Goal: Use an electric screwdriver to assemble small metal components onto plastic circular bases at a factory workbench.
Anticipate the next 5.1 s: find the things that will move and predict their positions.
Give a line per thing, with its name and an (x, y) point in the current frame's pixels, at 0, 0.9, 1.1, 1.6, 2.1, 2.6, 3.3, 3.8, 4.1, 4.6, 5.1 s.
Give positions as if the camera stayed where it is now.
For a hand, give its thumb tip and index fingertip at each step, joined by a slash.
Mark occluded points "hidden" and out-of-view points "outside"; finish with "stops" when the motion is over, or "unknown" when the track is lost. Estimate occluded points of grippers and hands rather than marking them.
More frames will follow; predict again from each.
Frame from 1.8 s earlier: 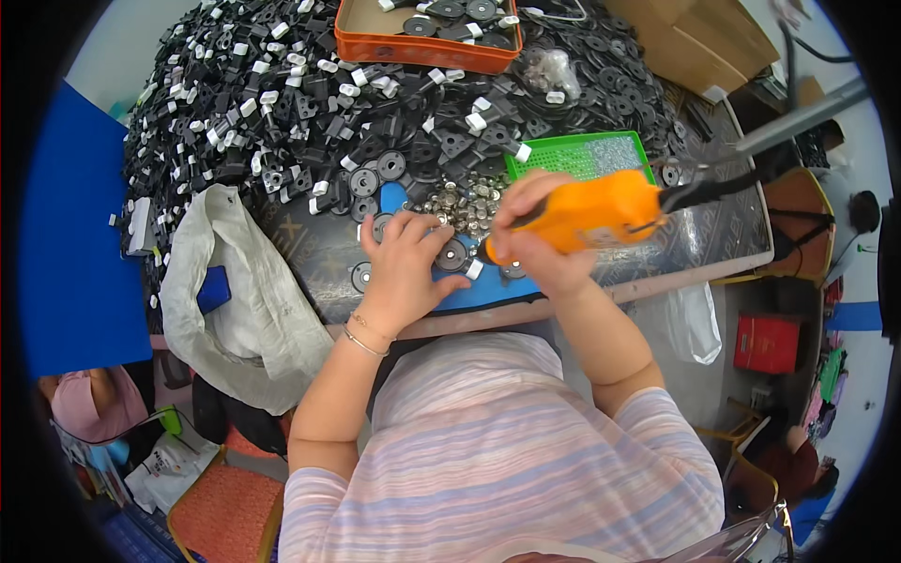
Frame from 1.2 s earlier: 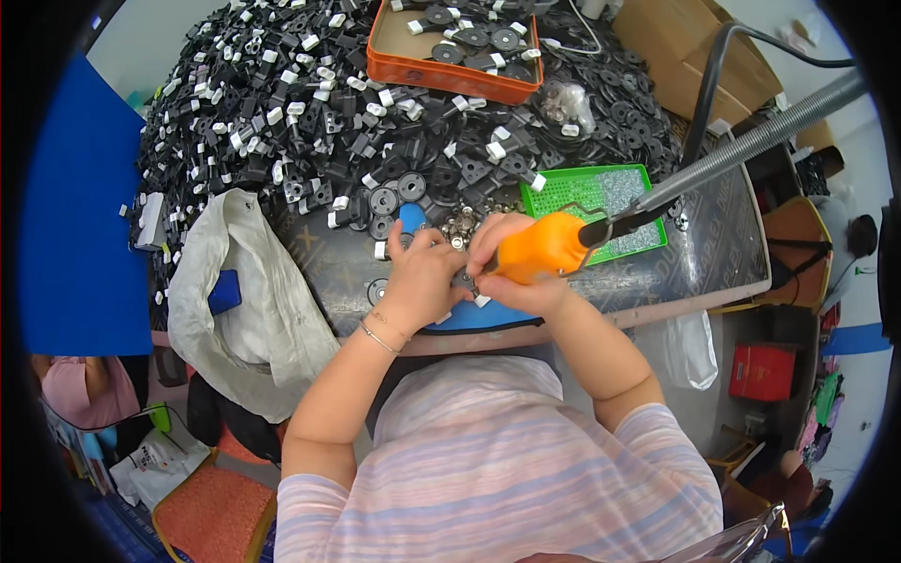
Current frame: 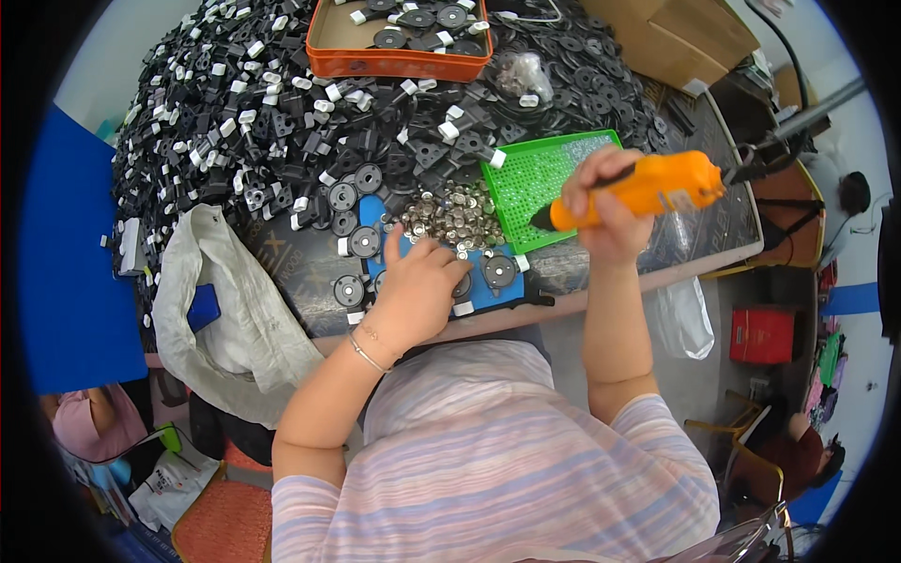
orange electric screwdriver: (636, 190) (609, 179) (611, 182) (630, 205) (551, 249) (540, 243) (612, 179) (600, 171) (612, 172) (546, 250) (530, 250)
right hand: (594, 202)/(606, 168) (560, 176)/(576, 157) (559, 177)/(577, 159) (588, 205)/(601, 176) (467, 267)/(482, 238) (463, 269)/(474, 241) (562, 177)/(579, 154) (553, 165)/(568, 148) (561, 166)/(582, 147) (464, 273)/(473, 243) (452, 278)/(456, 254)

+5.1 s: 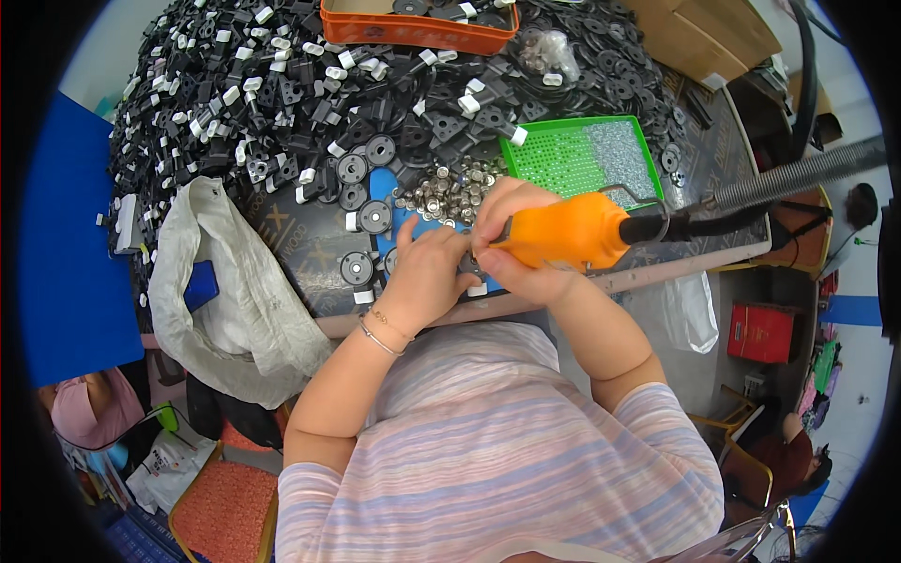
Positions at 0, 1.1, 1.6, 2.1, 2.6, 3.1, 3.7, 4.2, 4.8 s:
orange electric screwdriver: (560, 234) (646, 175) (642, 171) (517, 222) (464, 214) (468, 199) (656, 173) (652, 176) (601, 223)
black plastic circular base with white tab: (473, 263) (511, 258) stops
black plastic circular base with white tab: (394, 262) (394, 262) (403, 261) (405, 262) (406, 261) (406, 261) (463, 259) stops
left hand: (472, 280)/(472, 251) (495, 284)/(481, 233) (417, 287)/(393, 244) (418, 280)/(398, 246) unknown
right hand: (475, 259)/(482, 234) (599, 164)/(616, 148) (598, 162)/(618, 146) (426, 260)/(435, 228) (385, 253)/(391, 222) (396, 262)/(393, 226) (612, 162)/(632, 148) (607, 165)/(624, 150) (514, 242)/(533, 206)

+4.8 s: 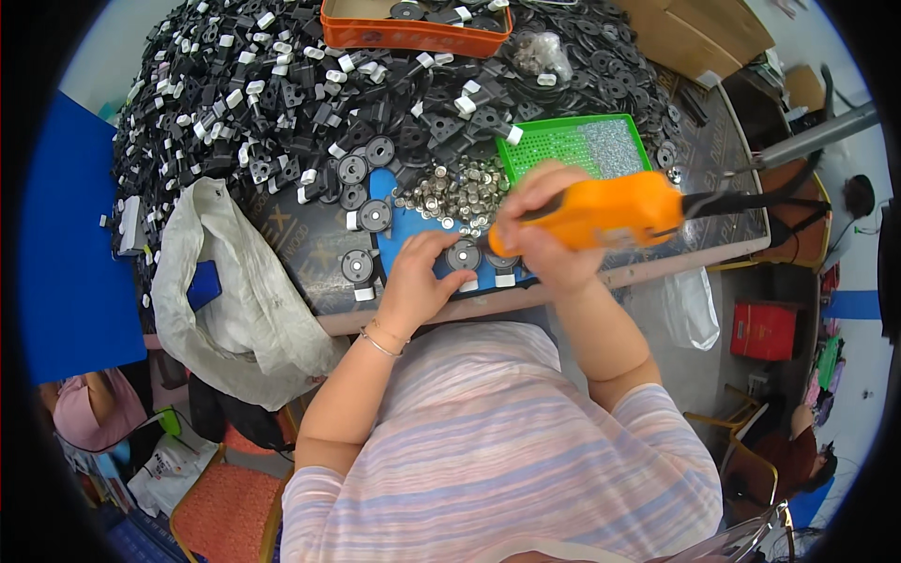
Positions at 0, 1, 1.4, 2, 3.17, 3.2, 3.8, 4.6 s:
orange electric screwdriver: (594, 214) (653, 175) (645, 191) (645, 188) (593, 239) (607, 239) (666, 194) (645, 167)
black plastic circular base with white tab: (463, 255) (464, 256) (462, 255) (462, 256) (464, 257) (464, 256) (488, 253) (488, 253)
black plastic circular base with white tab: (373, 215) (373, 215) (373, 215) (373, 215) (373, 215) (373, 215) (378, 217) (437, 253)
left hand: (472, 277)/(456, 239) (470, 278)/(456, 240) (470, 279)/(454, 240) (469, 280)/(454, 240) (471, 276)/(459, 236) (472, 276)/(459, 236) (397, 240)/(364, 182) (443, 275)/(432, 221)
right hand: (509, 234)/(527, 199) (602, 173)/(621, 152) (597, 185)/(615, 166) (596, 181)/(614, 166) (506, 282)/(511, 248) (524, 287)/(528, 248) (639, 190)/(654, 163) (597, 156)/(623, 139)

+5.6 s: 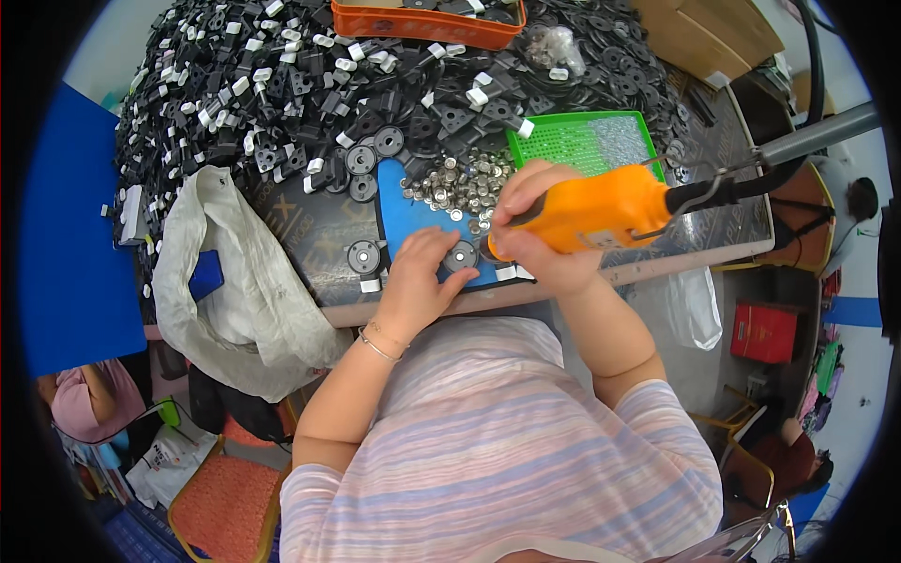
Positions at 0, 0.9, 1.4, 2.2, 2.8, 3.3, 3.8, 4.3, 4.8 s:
orange electric screwdriver: (588, 213) (671, 163) (650, 150) (560, 222) (571, 197) (644, 163) (649, 164) (658, 197) (567, 245)
right hand: (495, 240)/(514, 201) (624, 149)/(640, 128) (602, 136)/(627, 121) (461, 248)/(479, 218) (469, 244)/(475, 203) (596, 159)/(613, 137) (603, 159)/(619, 139) (607, 207)/(621, 172) (478, 275)/(484, 246)

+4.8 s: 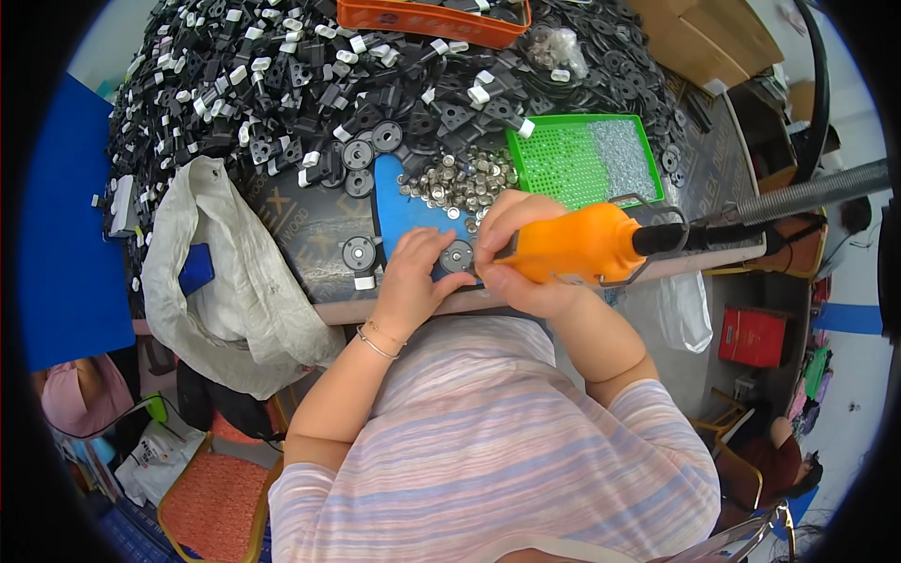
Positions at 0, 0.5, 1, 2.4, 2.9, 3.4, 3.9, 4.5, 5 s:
orange electric screwdriver: (570, 246) (555, 240) (666, 169) (649, 202) (547, 212) (487, 228) (654, 151) (655, 160) (654, 160)
black plastic circular base with white tab: (455, 256) (453, 255) (484, 256) stops
black plastic circular base with white tab: (358, 253) (358, 253) (358, 253) (379, 248) (425, 262) (420, 268) (428, 263) (447, 260) (447, 261)
left hand: (468, 283)/(451, 236) (465, 279)/(449, 235) (498, 283)/(479, 238) (378, 269)/(354, 204) (434, 285)/(414, 229) (438, 281)/(427, 244) (442, 279)/(422, 244) (459, 282)/(442, 239) (459, 284)/(443, 243)
right hand: (480, 274)/(487, 245) (475, 280)/(479, 251) (624, 155)/(644, 141) (603, 207)/(616, 166) (455, 238)/(472, 204) (416, 266)/(422, 245) (606, 141)/(623, 122) (615, 145)/(633, 132) (614, 148)/(632, 133)

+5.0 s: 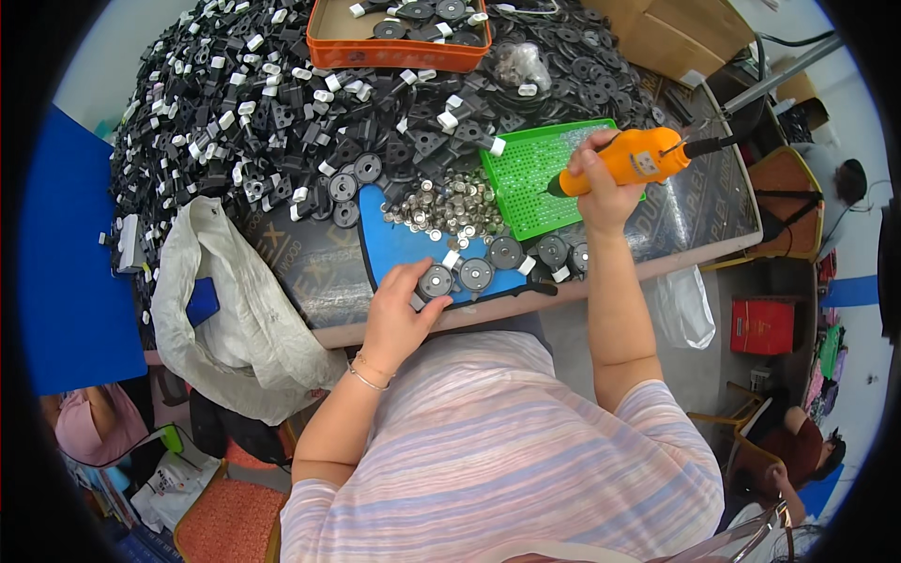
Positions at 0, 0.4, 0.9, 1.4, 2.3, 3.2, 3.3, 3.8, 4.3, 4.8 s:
orange electric screwdriver: (624, 160) (633, 196) (532, 246) (549, 238) (621, 159) (488, 264) (480, 260) (684, 184) (700, 170) (700, 170)
black plastic circular base with white tab: (581, 258) (581, 258) (581, 258) (581, 258) (581, 258) (581, 258) (581, 258) (581, 258) (610, 259) (574, 260)
black plastic circular base with white tab: (552, 251) (552, 251) (552, 251) (552, 251) (552, 251) (552, 251) (552, 251) (552, 251) (587, 257) (544, 252)
black plastic circular base with white tab: (476, 274) (476, 274) (476, 274) (476, 274) (476, 274) (476, 274) (476, 274) (476, 274) (503, 250) (494, 259)
right hand: (582, 155)/(599, 137) (591, 199)/(605, 169) (453, 282)/(458, 252) (472, 290)/(471, 257) (578, 152)/(593, 137) (416, 300)/(414, 277) (414, 301)/(413, 278) (656, 185)/(659, 152) (589, 261)/(620, 229) (543, 274)/(545, 231)

